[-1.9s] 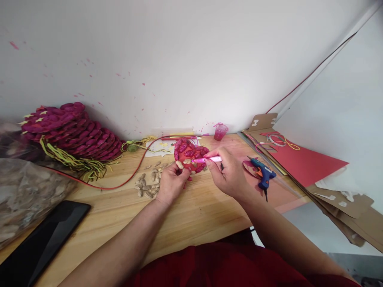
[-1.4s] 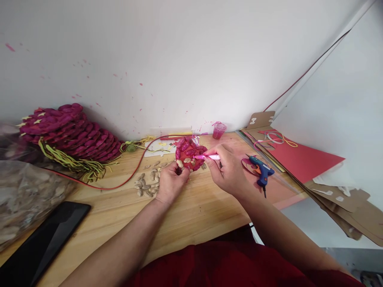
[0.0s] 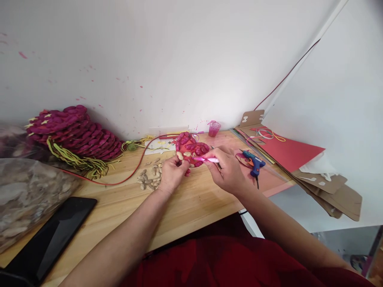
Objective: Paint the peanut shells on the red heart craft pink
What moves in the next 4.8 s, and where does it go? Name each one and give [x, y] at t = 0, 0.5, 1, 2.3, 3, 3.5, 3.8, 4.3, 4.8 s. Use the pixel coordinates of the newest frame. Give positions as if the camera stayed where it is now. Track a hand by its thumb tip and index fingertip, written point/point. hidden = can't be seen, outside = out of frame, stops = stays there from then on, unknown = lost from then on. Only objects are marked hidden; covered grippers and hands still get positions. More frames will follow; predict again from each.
pink and white paintbrush: [206, 159] [204, 162] [201, 162] [203, 165] [203, 162] [203, 168] [205, 166] [206, 163] [206, 163]
right hand: [207, 159]/[205, 160] [204, 163]/[201, 164] [204, 166]/[200, 167] [204, 164]/[202, 165] [205, 163]/[202, 163] [205, 168]/[201, 169] [206, 167]/[203, 168] [206, 164]/[203, 164] [208, 163]/[205, 163]

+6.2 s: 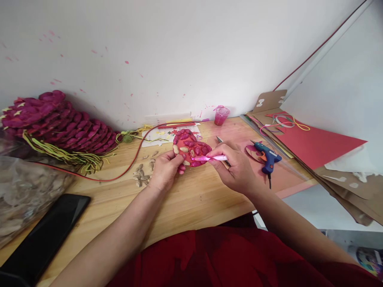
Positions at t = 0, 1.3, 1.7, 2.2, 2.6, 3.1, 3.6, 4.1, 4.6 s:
red heart craft with peanut shells: [191, 148] [193, 150] [193, 150] [193, 150] [195, 151] [195, 150] [188, 146] [186, 144] [185, 142]
pink and white paintbrush: [211, 158] [216, 152] [216, 154] [216, 151] [217, 150] [215, 149] [237, 101] [225, 107] [229, 105]
left hand: [189, 155]/[185, 157] [188, 156]/[185, 157] [188, 156]/[183, 158] [189, 157]/[183, 159] [192, 158]/[187, 158] [193, 157]/[188, 159] [187, 152]/[182, 156] [184, 150]/[180, 156] [185, 149]/[181, 154]
right hand: [212, 159]/[210, 159] [218, 152]/[216, 152] [217, 152]/[217, 153] [219, 151]/[217, 151] [220, 148]/[218, 150] [214, 147]/[214, 149] [238, 98]/[237, 101] [222, 110]/[225, 110] [229, 101]/[231, 104]

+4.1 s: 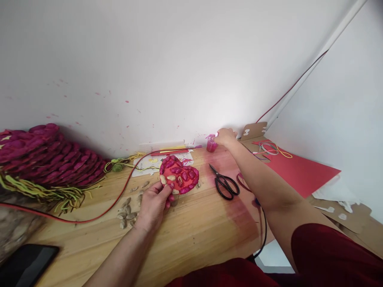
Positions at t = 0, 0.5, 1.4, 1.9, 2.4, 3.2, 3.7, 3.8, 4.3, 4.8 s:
red heart craft with peanut shells: [178, 175] [177, 174] [184, 178] [183, 179] [184, 182] stops
pink and white paintbrush: [215, 136] [219, 135] [202, 179] [205, 179] [198, 185] [205, 183] [210, 178] [211, 179] [211, 184] [208, 188]
left hand: [176, 183]/[172, 187] [176, 182]/[172, 187] [181, 191]/[177, 197] [181, 189]/[178, 194] [180, 194]/[177, 199] [181, 192]/[177, 198] [183, 192]/[181, 195] [183, 192]/[181, 194] [184, 190]/[180, 193] [183, 192]/[179, 197]
right hand: [212, 138]/[216, 138] [219, 132]/[220, 134] [201, 177]/[202, 178] [203, 178]/[204, 179] [195, 185]/[196, 187] [205, 182]/[205, 182] [210, 178]/[211, 177] [210, 178]/[211, 178] [210, 183]/[211, 182] [205, 188]/[205, 188]

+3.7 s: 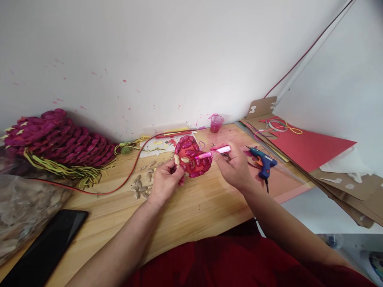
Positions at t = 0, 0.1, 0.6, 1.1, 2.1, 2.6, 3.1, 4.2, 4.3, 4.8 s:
red heart craft with peanut shells: [192, 157] [192, 157] [190, 156] [190, 158] [191, 158] [192, 159] [193, 167] [183, 173] stops
pink and white paintbrush: [213, 152] [214, 153] [213, 158] [210, 160] [213, 159] [213, 163] [216, 171] [201, 176] [203, 171] [202, 173]
left hand: [188, 167]/[185, 170] [188, 166]/[186, 169] [188, 165]/[185, 169] [188, 167]/[184, 172] [188, 164]/[183, 167] [190, 167]/[185, 169] [190, 176]/[184, 175] [176, 180]/[168, 182] stops
right hand: [212, 152]/[214, 152] [213, 152]/[214, 152] [213, 156]/[213, 156] [208, 160]/[208, 161] [212, 158]/[212, 158] [214, 161]/[214, 160] [216, 168]/[216, 168] [201, 174]/[201, 174] [202, 171]/[203, 171] [199, 171]/[200, 171]

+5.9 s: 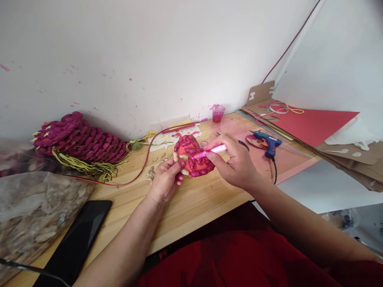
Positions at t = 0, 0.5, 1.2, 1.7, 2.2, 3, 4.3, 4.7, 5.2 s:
red heart craft with peanut shells: [193, 156] [192, 156] [190, 155] [189, 154] [186, 153] [190, 156] [189, 151] stops
pink and white paintbrush: [210, 151] [209, 155] [209, 154] [208, 157] [197, 166] [208, 156] stops
right hand: [209, 153]/[209, 152] [209, 156]/[209, 157] [207, 155]/[207, 155] [207, 156]/[207, 156] [197, 168]/[195, 169] [207, 156]/[207, 156] [208, 152]/[207, 153] [208, 155]/[207, 155] [208, 157]/[207, 157]

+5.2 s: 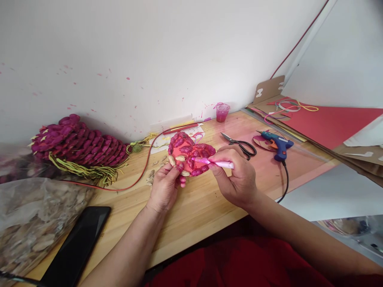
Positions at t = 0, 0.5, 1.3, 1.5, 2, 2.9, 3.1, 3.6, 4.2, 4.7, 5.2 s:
pink and white paintbrush: [214, 163] [213, 165] [213, 155] [214, 159] [210, 159] [214, 158] [215, 154] [214, 157] [220, 145] [227, 101] [222, 105]
right hand: [212, 164]/[211, 164] [210, 165]/[210, 165] [213, 155]/[213, 154] [213, 158]/[213, 157] [209, 160]/[209, 160] [212, 159]/[211, 158] [213, 154]/[212, 153] [213, 157]/[212, 156] [220, 142]/[219, 141] [227, 99]/[228, 102] [221, 105]/[224, 106]

